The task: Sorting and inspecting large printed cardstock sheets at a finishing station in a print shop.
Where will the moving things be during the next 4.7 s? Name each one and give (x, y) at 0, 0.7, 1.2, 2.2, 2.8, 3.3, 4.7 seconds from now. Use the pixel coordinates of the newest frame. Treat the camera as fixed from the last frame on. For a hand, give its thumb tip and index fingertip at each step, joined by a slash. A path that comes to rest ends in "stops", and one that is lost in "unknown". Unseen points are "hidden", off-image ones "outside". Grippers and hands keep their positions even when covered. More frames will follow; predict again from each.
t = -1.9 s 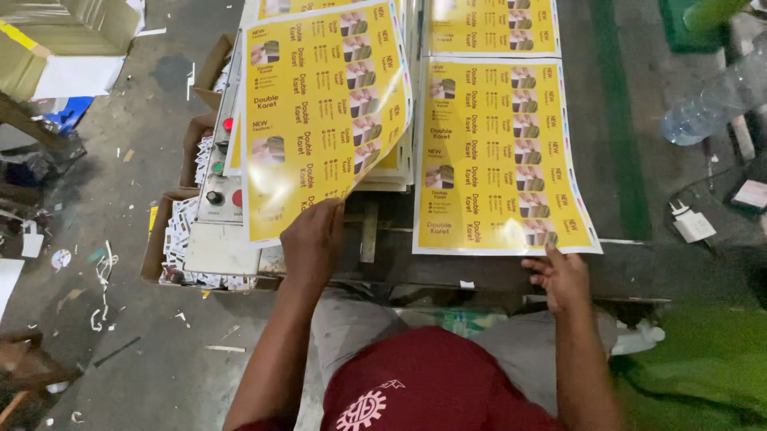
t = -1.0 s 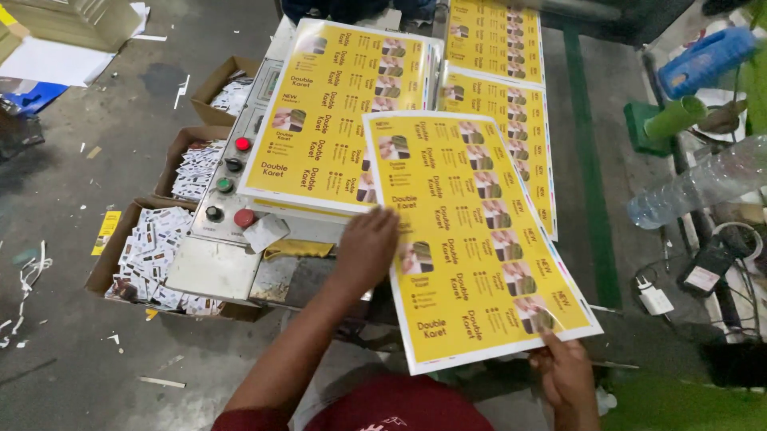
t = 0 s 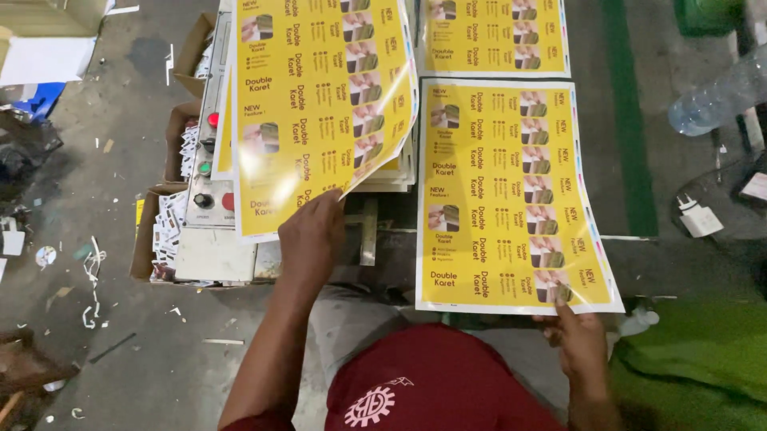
yellow printed sheet: (506, 194) (489, 27) (489, 27) (489, 27) (489, 27) (489, 27) hidden
yellow printed sheet: (321, 102) (331, 144) (431, 181) (508, 196) (496, 153) (473, 110) (473, 110)
yellow printed sheet: hidden (217, 65) (217, 65) (323, 98) (304, 140) (351, 177) (505, 203)
yellow printed sheet: hidden hidden hidden hidden (186, 122) (186, 122) (322, 134)
left hand: (337, 208)/(337, 192) (402, 239)/(405, 220) (416, 225)/(415, 199) (337, 190)/(335, 182) (350, 218)/(351, 215) (447, 283)/(449, 258) (335, 209)/(332, 201)
right hand: (559, 298)/(557, 296) (529, 267)/(531, 247) (534, 257)/(532, 249) (578, 296)/(580, 294) (563, 235)/(559, 237) (483, 263)/(475, 256) (562, 301)/(557, 299)

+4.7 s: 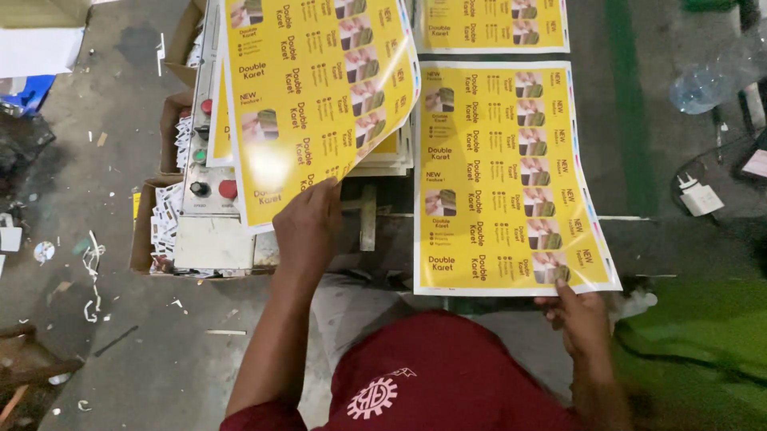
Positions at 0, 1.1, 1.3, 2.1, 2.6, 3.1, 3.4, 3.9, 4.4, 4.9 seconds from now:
yellow printed sheet: (506, 177) (599, 26) (599, 26) (599, 26) (599, 26) (599, 26) hidden hidden hidden hidden
yellow printed sheet: (318, 96) (444, 160) (479, 172) (528, 185) (512, 139) (520, 7) stops
yellow printed sheet: hidden (287, 36) (287, 36) (335, 75) (333, 91) (409, 135) (435, 150) (491, 179) (524, 185) (507, 141)
yellow printed sheet: hidden hidden hidden hidden (331, 38) (331, 38) (331, 38) (331, 38) (380, 64) (360, 93)
left hand: (333, 190)/(331, 182) (452, 264)/(451, 239) (368, 168)/(369, 163) (343, 165)/(339, 170) (348, 188)/(347, 182) (454, 248)/(454, 238) (413, 215)/(412, 199) (360, 174)/(333, 142) (333, 166)/(330, 161) (347, 190)/(345, 180)
right hand: (562, 282)/(557, 280) (504, 244)/(505, 235) (549, 253)/(547, 251) (568, 284)/(564, 286) (546, 234)/(545, 226) (480, 255)/(476, 237) (521, 246)/(516, 242) (576, 280)/(573, 273) (588, 291)/(587, 289) (562, 242)/(561, 236)

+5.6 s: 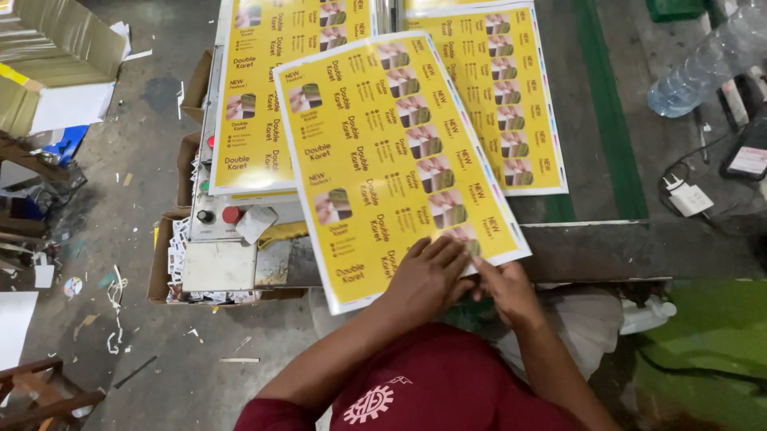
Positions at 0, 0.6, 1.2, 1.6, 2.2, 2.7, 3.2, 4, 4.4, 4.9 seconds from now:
yellow printed sheet: (393, 168) (499, 190) (503, 194) (486, 161) (466, 35) (466, 35) (466, 35) (466, 35) (466, 35) hidden
yellow printed sheet: (254, 96) (254, 96) (313, 114) (306, 133) (373, 155) (395, 167) (465, 178) (473, 149) (454, 15) (454, 15)
yellow printed sheet: hidden hidden hidden hidden (255, 89) (255, 89) (255, 89) (296, 104) (310, 111) (387, 150)
left hand: (472, 282)/(467, 255) (356, 199)/(331, 168) (344, 198)/(344, 191) (351, 218)/(352, 211) (454, 263)/(451, 253) (437, 250)/(436, 229) (367, 192)/(329, 157) (338, 191)/(338, 184) (351, 222)/(357, 206) (453, 269)/(449, 241)
right hand: (480, 260)/(474, 256) (586, 291)/(583, 286) (577, 301)/(573, 298) (554, 263)/(552, 260) (479, 272)/(473, 258) (515, 260)/(508, 253) (588, 285)/(582, 277) (565, 255)/(564, 249) (541, 252)/(541, 239) (494, 253)/(487, 249)

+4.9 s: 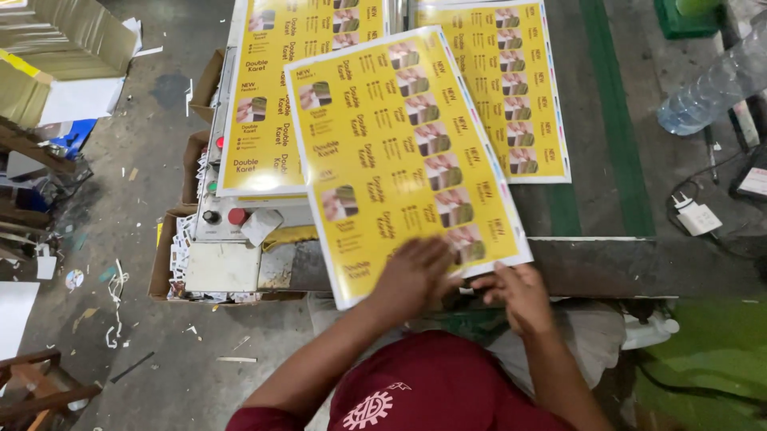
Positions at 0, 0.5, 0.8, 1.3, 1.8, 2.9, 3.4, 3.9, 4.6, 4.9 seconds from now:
yellow printed sheet: (401, 165) (500, 188) (517, 201) (496, 178) (489, 43) (489, 43) (489, 43) (489, 43) hidden hidden
yellow printed sheet: (270, 96) (270, 96) (316, 100) (328, 124) (351, 129) (524, 202) (507, 201) (495, 152) (484, 46) (484, 46)
yellow printed sheet: hidden hidden hidden (242, 115) (242, 115) (242, 115) (331, 114) (336, 126) (424, 169) (480, 186)
left hand: (458, 280)/(455, 253) (371, 214)/(334, 171) (333, 191)/(332, 188) (348, 205)/(346, 203) (386, 234)/(391, 224) (348, 204)/(346, 180) (352, 205)/(351, 205) (359, 224)/(359, 213) (456, 275)/(453, 260) (363, 199)/(354, 174)
right hand: (499, 265)/(491, 260) (605, 302)/(601, 294) (610, 315)/(608, 306) (574, 287)/(573, 279) (530, 273)/(528, 256) (595, 308)/(592, 303) (570, 304)/(565, 303) (553, 256)/(559, 246) (507, 268)/(503, 263) (572, 285)/(569, 279)

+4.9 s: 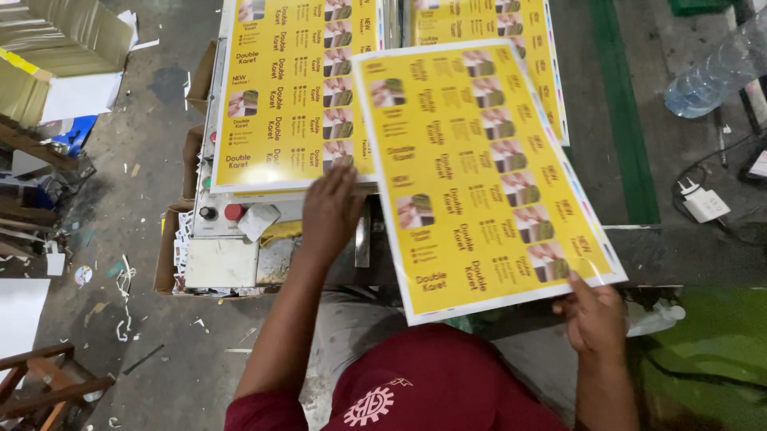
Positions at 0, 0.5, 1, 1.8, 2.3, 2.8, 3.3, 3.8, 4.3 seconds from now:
yellow printed sheet: (479, 180) (514, 188) (498, 171) (478, 29) stops
yellow printed sheet: (294, 86) (308, 90) (322, 113) (396, 158) (455, 180) (506, 191) (489, 177) (472, 6) (472, 6)
yellow printed sheet: hidden hidden hidden (273, 82) (273, 82) (295, 94) (305, 109) (320, 119) (398, 167)
left hand: (362, 194)/(352, 169) (337, 190)/(346, 172) (349, 203)/(349, 196) (467, 267)/(468, 249) (376, 205)/(375, 183) (345, 198)/(344, 178) (353, 200)/(350, 199) (372, 222)/(373, 214) (473, 274)/(467, 251)
right hand: (576, 277)/(573, 271) (592, 295)/(589, 293) (564, 273)/(561, 270) (473, 271)/(464, 261) (556, 275)/(548, 271) (596, 301)/(593, 298) (569, 283)/(566, 280) (547, 260)/(550, 245) (493, 259)/(485, 257)

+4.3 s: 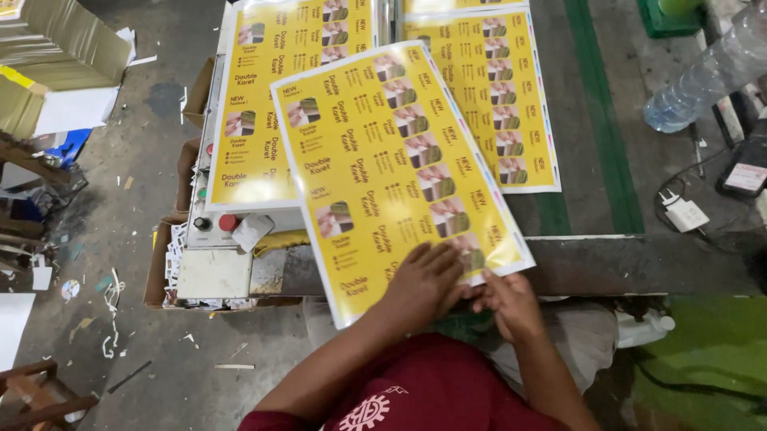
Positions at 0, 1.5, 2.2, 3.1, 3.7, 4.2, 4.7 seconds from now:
yellow printed sheet: (395, 182) (482, 176) (464, 58) (464, 58) (464, 58) (464, 58) hidden
yellow printed sheet: (254, 105) (314, 134) (389, 183) (498, 209) (481, 192) (475, 99) (475, 99)
yellow printed sheet: hidden (221, 144) (221, 144) (301, 116) (313, 137) (349, 166) (422, 195)
left hand: (468, 286)/(461, 264) (355, 222)/(355, 213) (467, 298)/(460, 270) (346, 215)/(339, 196) (357, 219)/(353, 215) (414, 267)/(415, 259) (410, 243)/(410, 222)
right hand: (487, 271)/(479, 270) (546, 277)/(545, 273) (470, 286)/(465, 277) (581, 321)/(576, 316) (552, 289)/(550, 283) (509, 286)/(508, 269) (531, 286)/(525, 281)

